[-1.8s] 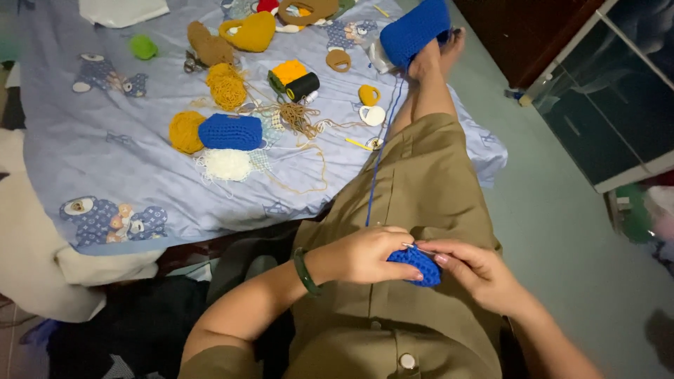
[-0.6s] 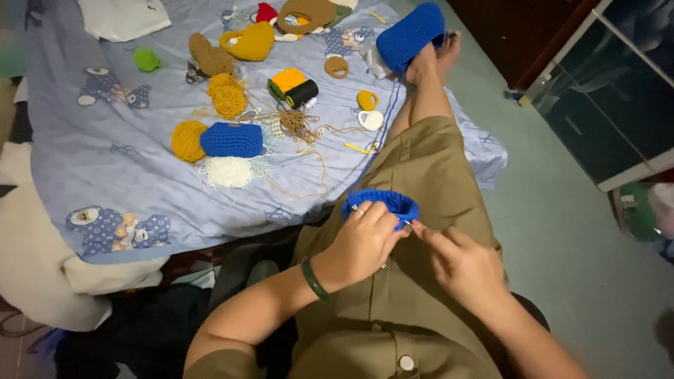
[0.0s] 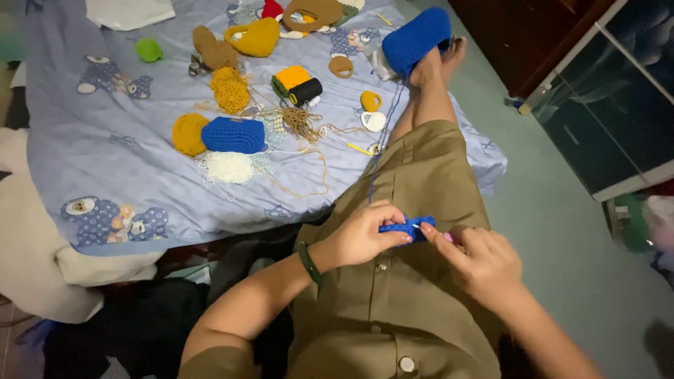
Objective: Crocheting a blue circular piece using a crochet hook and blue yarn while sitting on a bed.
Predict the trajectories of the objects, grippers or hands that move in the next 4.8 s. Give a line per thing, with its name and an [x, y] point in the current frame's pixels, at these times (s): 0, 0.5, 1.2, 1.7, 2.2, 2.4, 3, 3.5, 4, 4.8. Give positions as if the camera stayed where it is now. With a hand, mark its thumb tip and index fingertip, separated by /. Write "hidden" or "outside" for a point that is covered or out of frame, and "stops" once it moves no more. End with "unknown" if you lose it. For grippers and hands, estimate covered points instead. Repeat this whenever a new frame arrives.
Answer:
small round blue crochet piece: [409, 228] [416, 250] [425, 247] [412, 260] [398, 268] [404, 276] [407, 266] [397, 244] [403, 221] [415, 250]
pink-handled crochet hook: [442, 236] [444, 252] [441, 251] [436, 255] [451, 266] [461, 276] [434, 256] [425, 246] [415, 221] [437, 247]
blue yarn strand: [379, 158] [380, 169] [389, 169] [381, 164] [390, 162] [399, 163] [385, 169] [387, 162] [389, 153] [391, 165]
left hand: [409, 236]/[402, 225] [419, 250]/[415, 250] [420, 250]/[430, 217] [424, 263]/[419, 250] [396, 282]/[386, 269] [406, 289]/[393, 274] [397, 269]/[403, 260] [403, 257]/[394, 247] [408, 233]/[398, 221] [416, 258]/[415, 251]
right hand: [451, 239]/[434, 234] [450, 257]/[436, 243] [446, 256]/[433, 238] [441, 263]/[442, 251] [477, 273]/[456, 262] [472, 275]/[466, 280] [447, 264]/[429, 249] [455, 265]/[423, 246] [425, 236]/[412, 227] [447, 256]/[434, 237]

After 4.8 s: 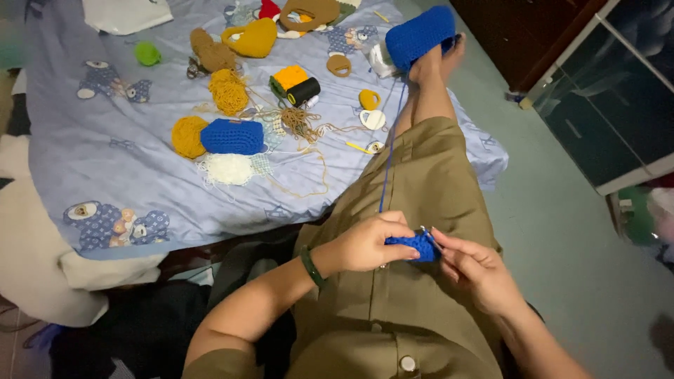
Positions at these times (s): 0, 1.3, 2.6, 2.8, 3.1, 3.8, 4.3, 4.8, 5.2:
small round blue crochet piece: [414, 247] [401, 256] [412, 238] [405, 234] [408, 237] [408, 233] [406, 238] [399, 248] [400, 251]
pink-handled crochet hook: [437, 244] [435, 244] [420, 228] [434, 208] [435, 210] [411, 187] [413, 189] [418, 218] [404, 204]
blue yarn strand: [389, 163] [379, 150] [387, 153] [388, 149] [388, 150] [388, 148] [393, 152] [389, 159] [382, 156]
left hand: [416, 255]/[415, 248] [411, 255]/[404, 246] [409, 228]/[393, 237] [401, 216]/[392, 229] [403, 220]/[395, 236] [389, 208]/[388, 228] [391, 209]/[384, 236] [397, 226]/[384, 250] [383, 226]/[373, 245]
right hand: [447, 253]/[434, 234] [452, 253]/[441, 248] [431, 231]/[416, 224] [512, 205]/[510, 190] [401, 262]/[423, 216] [403, 254]/[429, 217] [401, 253]/[421, 226] [398, 258]/[412, 238] [424, 251]/[416, 233]

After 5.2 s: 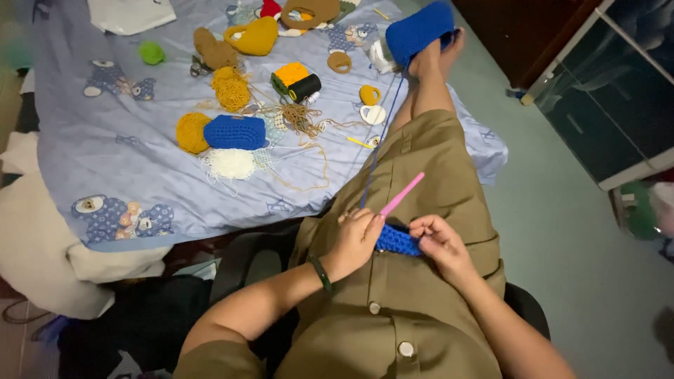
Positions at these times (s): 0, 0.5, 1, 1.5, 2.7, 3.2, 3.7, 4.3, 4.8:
small round blue crochet piece: [398, 241] [394, 239] [347, 195] [350, 201] [343, 205] [367, 245] [359, 288] [382, 315] [394, 311]
pink-handled crochet hook: [401, 195] [401, 195] [323, 162] [335, 166] [333, 167] [359, 183] [362, 219] [423, 276] [437, 287]
blue yarn strand: [379, 147] [381, 148] [371, 117] [369, 123] [364, 131] [386, 141] [429, 206] [510, 125] [499, 203]
left hand: [381, 216]/[371, 235] [376, 216]/[367, 232] [321, 174]/[334, 193] [331, 185]/[341, 195] [324, 185]/[320, 207] [329, 218]/[325, 238] [323, 245]/[335, 266] [369, 278]/[350, 289] [387, 290]/[363, 295]
right hand: [422, 241]/[414, 224] [437, 245]/[423, 218] outside/[462, 11] [422, 12]/[447, 26] [432, 34]/[451, 26] [393, 170]/[396, 133] [494, 181]/[483, 170] [452, 26]/[448, 31] [515, 235]/[523, 236]

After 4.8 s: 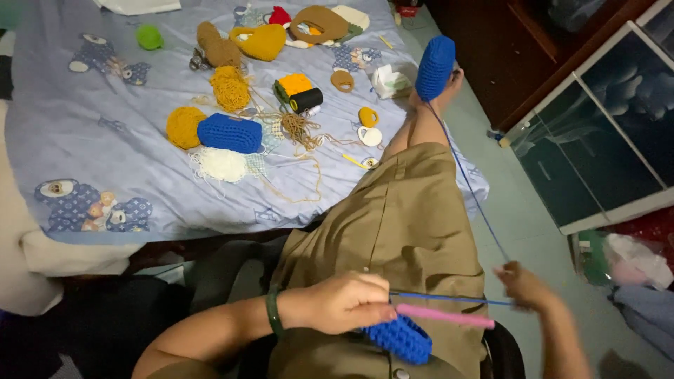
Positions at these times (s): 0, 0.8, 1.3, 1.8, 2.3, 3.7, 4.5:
small round blue crochet piece: [398, 337] [377, 323] [387, 332] [403, 246] [387, 256] [387, 261] [393, 212]
pink-handled crochet hook: [442, 316] [419, 309] [428, 317] [442, 227] [411, 248] [409, 263] [411, 232]
large blue crocheted pouch: [435, 68] [436, 66] [436, 65] [462, 65] stops
blue yarn strand: [492, 238] [495, 328] [495, 318] [469, 275] [471, 181] [427, 258] [454, 246]
left hand: [393, 314]/[365, 317] [370, 301]/[340, 300] [377, 310]/[346, 306] [406, 234]/[375, 242] [381, 266]/[385, 251] [386, 261]/[380, 256] [401, 238]/[393, 227]

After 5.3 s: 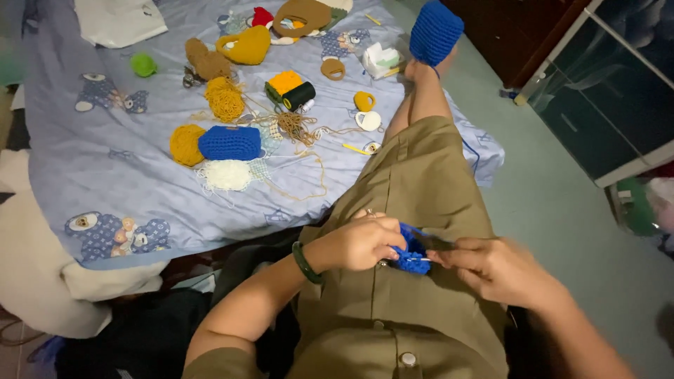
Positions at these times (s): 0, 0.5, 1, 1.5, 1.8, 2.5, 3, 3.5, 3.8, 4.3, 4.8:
small round blue crochet piece: [410, 254] [408, 252] [411, 246] [406, 232] [406, 249] [399, 263] [408, 247] [402, 251] [398, 257] [379, 199] [403, 224]
pink-handled crochet hook: [437, 260] [427, 244] [427, 241] [425, 241] [428, 246] [454, 267] [428, 243] [427, 243] [425, 252] [414, 220] [439, 233]
blue yarn strand: [434, 238] [470, 159] [470, 157] [466, 243] [425, 232] [440, 239] [472, 158] [470, 157] [431, 241] [434, 210] [464, 152]
left hand: [396, 254]/[403, 258] [399, 249]/[396, 250] [408, 248]/[414, 228] [422, 250]/[415, 227] [418, 247]/[403, 242] [397, 274]/[389, 264] [416, 263]/[385, 255] [398, 269]/[393, 260] [392, 253]/[397, 251] [396, 226]/[391, 220] [399, 239]/[401, 224]
right hand: [462, 267]/[431, 259] [435, 251]/[415, 232] [442, 255]/[422, 234] [430, 253]/[423, 233] [436, 255]/[433, 242] [469, 271]/[458, 271] [436, 253]/[421, 232] [435, 254]/[421, 235] [454, 261]/[424, 250] [432, 242]/[417, 230] [450, 238]/[432, 233]

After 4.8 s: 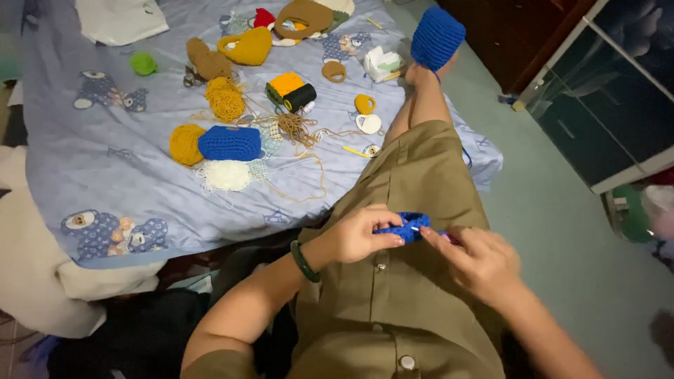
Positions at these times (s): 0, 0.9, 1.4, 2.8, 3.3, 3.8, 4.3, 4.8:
small round blue crochet piece: [403, 226] [411, 255] [403, 251] [405, 274] [407, 260] [398, 260] [405, 220] [406, 259]
pink-handled crochet hook: [440, 236] [435, 251] [421, 251] [442, 262] [433, 248] [423, 257] [418, 223] [428, 257]
blue yarn strand: [465, 156] [473, 244] [458, 243] [437, 234] [467, 157] [430, 237] [466, 228] [450, 233]
left hand: [400, 241]/[402, 226] [402, 254]/[405, 253] [402, 257]/[410, 236] [414, 273]/[390, 267] [403, 269]/[396, 259] [395, 259]/[394, 253] [408, 235]/[400, 227] [403, 260]/[406, 256]
right hand: [451, 241]/[433, 236] [443, 257]/[426, 241] [439, 266]/[416, 246] [457, 266]/[448, 270] [438, 255]/[425, 238] [458, 264]/[419, 255] [424, 238]/[417, 228] [460, 269]/[428, 252]

